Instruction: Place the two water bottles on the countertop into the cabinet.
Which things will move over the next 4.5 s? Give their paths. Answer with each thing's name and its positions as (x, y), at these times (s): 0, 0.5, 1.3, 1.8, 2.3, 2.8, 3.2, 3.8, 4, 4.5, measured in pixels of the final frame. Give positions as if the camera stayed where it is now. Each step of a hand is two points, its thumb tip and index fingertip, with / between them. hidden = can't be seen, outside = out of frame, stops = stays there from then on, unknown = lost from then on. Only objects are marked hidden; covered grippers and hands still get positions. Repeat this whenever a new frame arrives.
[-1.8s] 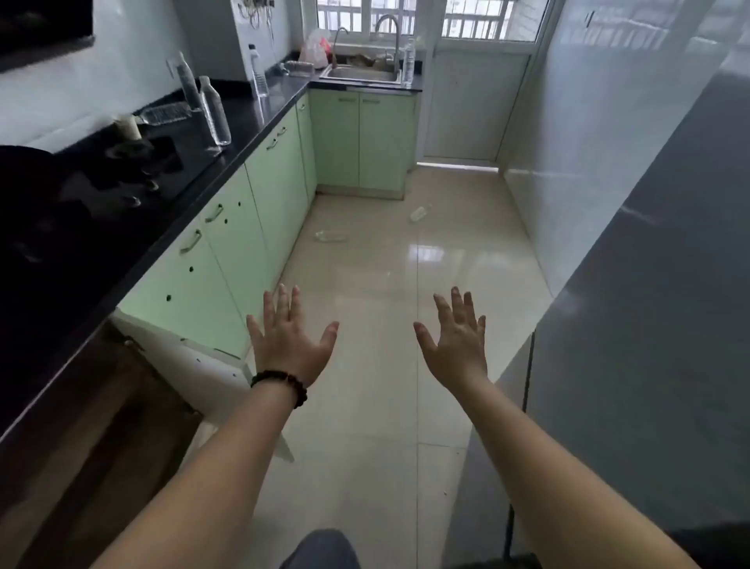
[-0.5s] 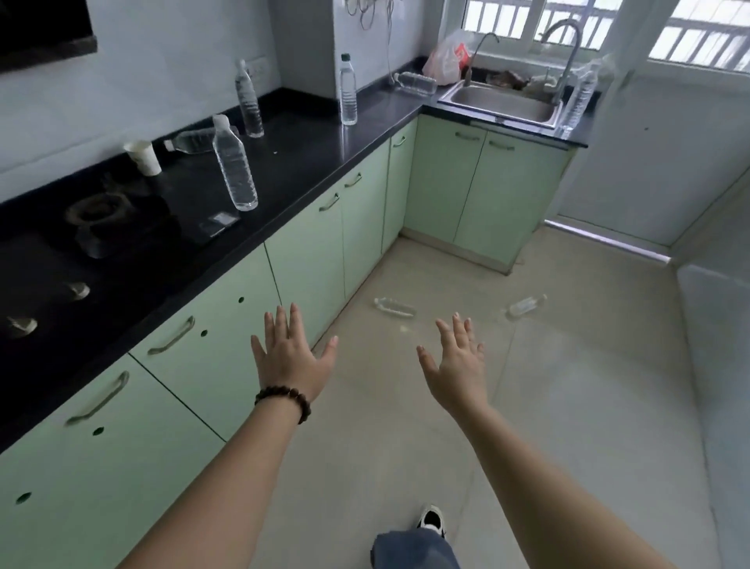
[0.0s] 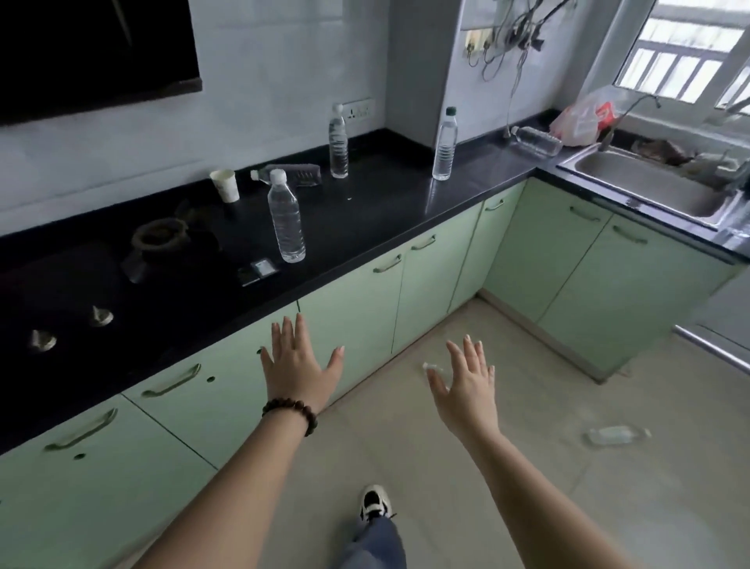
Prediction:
clear water bottle with white cap: (287, 219) (287, 219) (279, 188) (271, 198) (260, 209) (255, 352) outside outside outside hidden
clear water bottle with white cap: (293, 175) (293, 175) (293, 175) (281, 171) (279, 169) (259, 259) (234, 473) outside outside hidden
left hand: (336, 342)/(294, 310) (317, 223)/(268, 215) (294, 176)/(271, 167) (282, 181)/(259, 178) (270, 187)/(245, 190) (257, 311)/(230, 345) outside outside unknown
right hand: (431, 365)/(449, 337) (382, 222)/(392, 206) (304, 165)/(302, 150) (284, 180)/(284, 163) (277, 175)/(280, 164) (262, 274)/(254, 253) (247, 499)/(210, 458) outside outside unknown

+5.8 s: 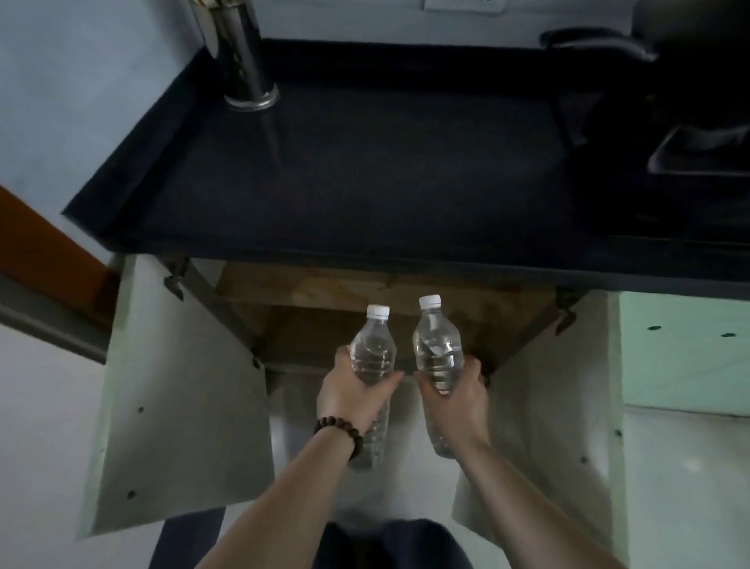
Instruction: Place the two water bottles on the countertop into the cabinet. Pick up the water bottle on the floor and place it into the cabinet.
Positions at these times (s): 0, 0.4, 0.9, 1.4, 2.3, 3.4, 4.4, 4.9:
clear water bottle with white cap: (371, 381) (394, 327) (406, 286) (411, 291) (435, 272) (480, 295) hidden hidden
clear water bottle with white cap: (439, 370) (435, 320) (450, 295) (438, 296) (458, 281) (512, 302) hidden hidden
left hand: (402, 369)/(363, 349) (413, 308)/(394, 304) (426, 280)/(400, 267) (430, 311)/(414, 279) (461, 310)/(447, 265) (618, 449)/(593, 349) outside outside
right hand: (417, 371)/(451, 366) (420, 319)/(443, 312) (441, 289)/(450, 289) (434, 291)/(448, 284) (446, 294)/(459, 266) (672, 479)/(737, 446) unknown

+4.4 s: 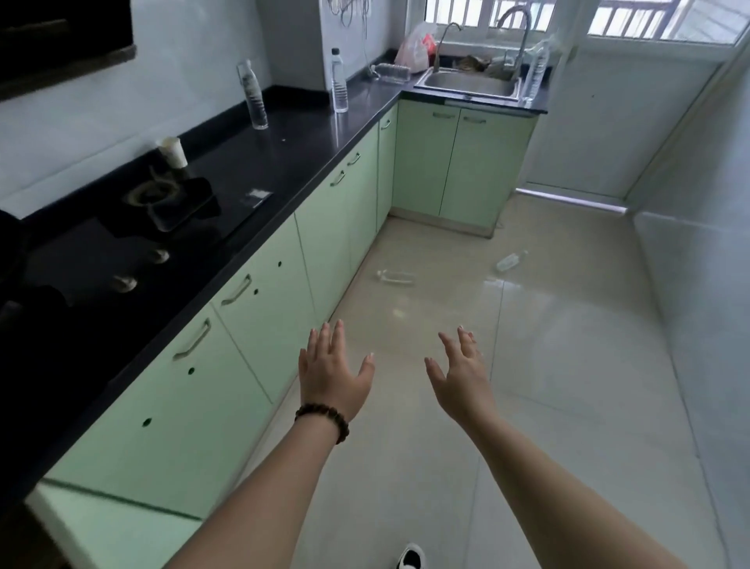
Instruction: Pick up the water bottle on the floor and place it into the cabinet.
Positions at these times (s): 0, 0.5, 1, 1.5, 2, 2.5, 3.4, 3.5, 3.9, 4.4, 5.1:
clear water bottle with white cap: (396, 277) (396, 277) (396, 277) (396, 277) (396, 277) (396, 277) (402, 234) (405, 214) (421, 141) (406, 101) (372, 80)
left hand: (368, 349)/(335, 316) (416, 258)/(389, 237) (410, 186)/(389, 176) (405, 175)/(385, 171) (399, 189)/(381, 190) (383, 250)/(368, 249) (387, 229)/(371, 233) (393, 210)/(376, 215) (398, 132)/(376, 137) (381, 91)/(359, 92) (350, 77)/(329, 73)
right hand: (428, 355)/(442, 329) (459, 264)/(469, 249) (445, 189)/(452, 180) (434, 173)/(433, 168) (420, 190)/(416, 187) (395, 258)/(392, 250) (402, 234)/(403, 227) (404, 214)/(406, 207) (417, 138)/(420, 132) (401, 98)/(406, 91) (366, 76)/(374, 71)

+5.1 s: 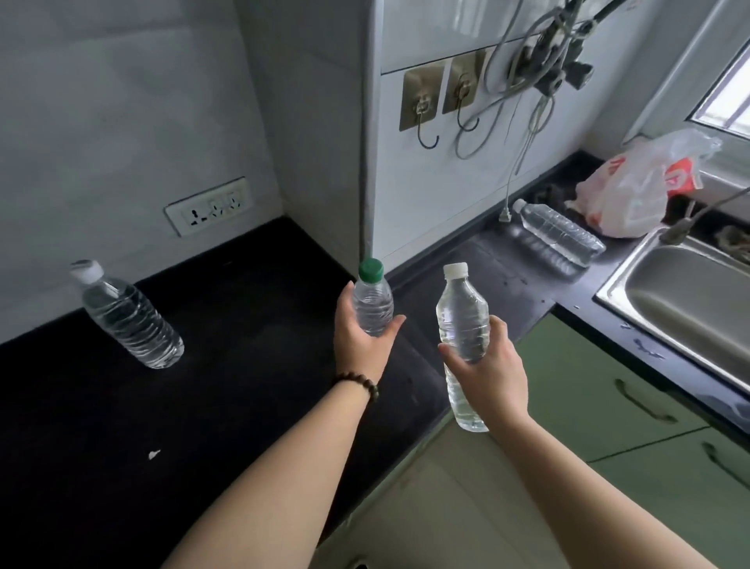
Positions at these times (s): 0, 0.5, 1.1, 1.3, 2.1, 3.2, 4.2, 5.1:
clear water bottle with white cap: (465, 344) (449, 337) (401, 562) outside hidden hidden hidden hidden
clear water bottle with green cap: (373, 309) (363, 342) outside outside hidden hidden hidden hidden
left hand: (402, 321)/(355, 286) (390, 336)/(357, 315) outside outside unknown
right hand: (444, 343)/(482, 320) (427, 338)/(463, 305) outside/(383, 483) outside unknown

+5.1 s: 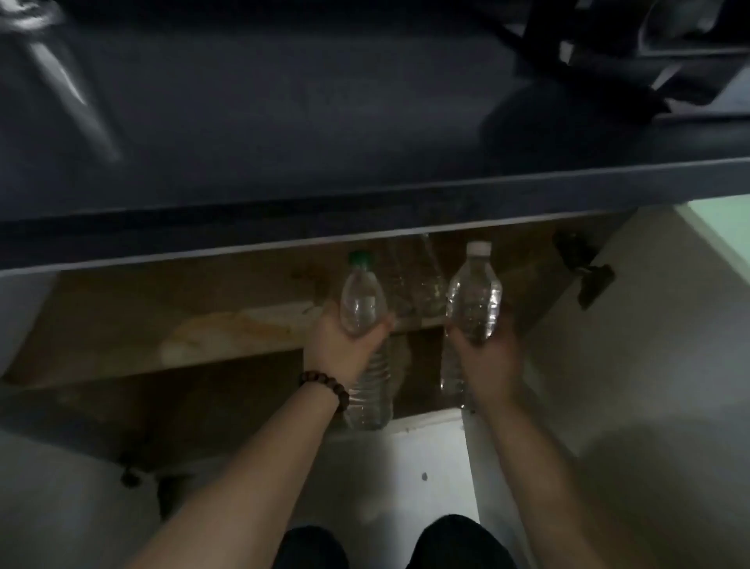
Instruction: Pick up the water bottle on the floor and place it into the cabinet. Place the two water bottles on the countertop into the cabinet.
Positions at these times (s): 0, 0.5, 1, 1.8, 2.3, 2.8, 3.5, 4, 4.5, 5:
clear water bottle with white cap: (471, 319) (469, 276) (461, 283) (465, 258) (463, 253) (512, 267) hidden hidden hidden hidden
clear water bottle with green cap: (366, 340) (418, 269) (420, 266) (428, 267) (427, 269) (440, 287) hidden hidden hidden hidden
left hand: (395, 318)/(365, 308) (438, 215)/(377, 211) (421, 227)/(402, 226) (437, 294)/(410, 234) (439, 299)/(403, 236) (437, 332)/(392, 274) outside/(637, 173) unknown
right hand: (444, 323)/(477, 306) (453, 277)/(476, 273) (450, 275)/(456, 281) (467, 280)/(468, 272) (458, 281)/(463, 275) (486, 315)/(496, 282) outside unknown

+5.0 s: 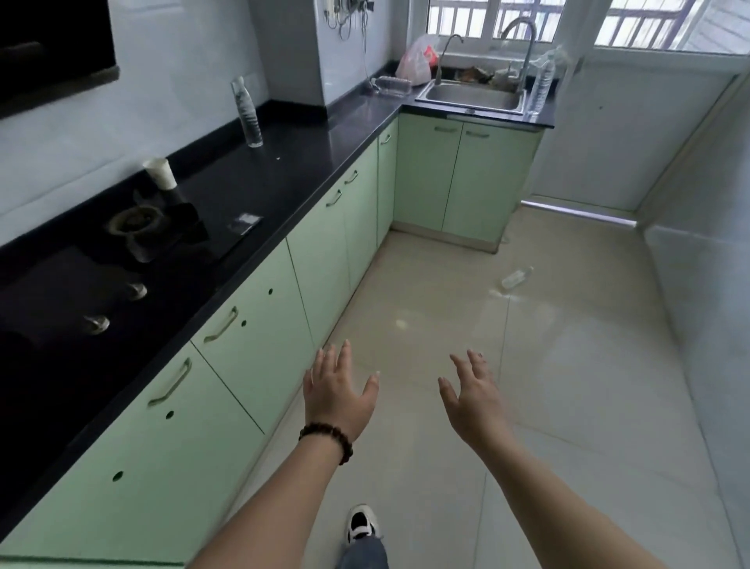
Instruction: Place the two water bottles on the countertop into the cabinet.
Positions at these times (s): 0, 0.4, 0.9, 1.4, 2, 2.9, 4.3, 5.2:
clear water bottle with green-marked white cap: (248, 114) (248, 114) (248, 114) (248, 114) (245, 109) (349, 91) (379, 73) (378, 78)
left hand: (374, 368)/(343, 337) (338, 246)/(312, 233) (315, 174)/(293, 166) (303, 126)/(282, 123) (264, 109)/(235, 108) (360, 87)/(348, 87) (387, 70)/(378, 67) (383, 71)/(376, 73)
right hand: (442, 375)/(454, 350) (392, 246)/(402, 232) (355, 170)/(361, 161) (336, 117)/(339, 110) (307, 113)/(309, 107) (389, 92)/(395, 86) (389, 82)/(393, 74) (394, 79)/(393, 76)

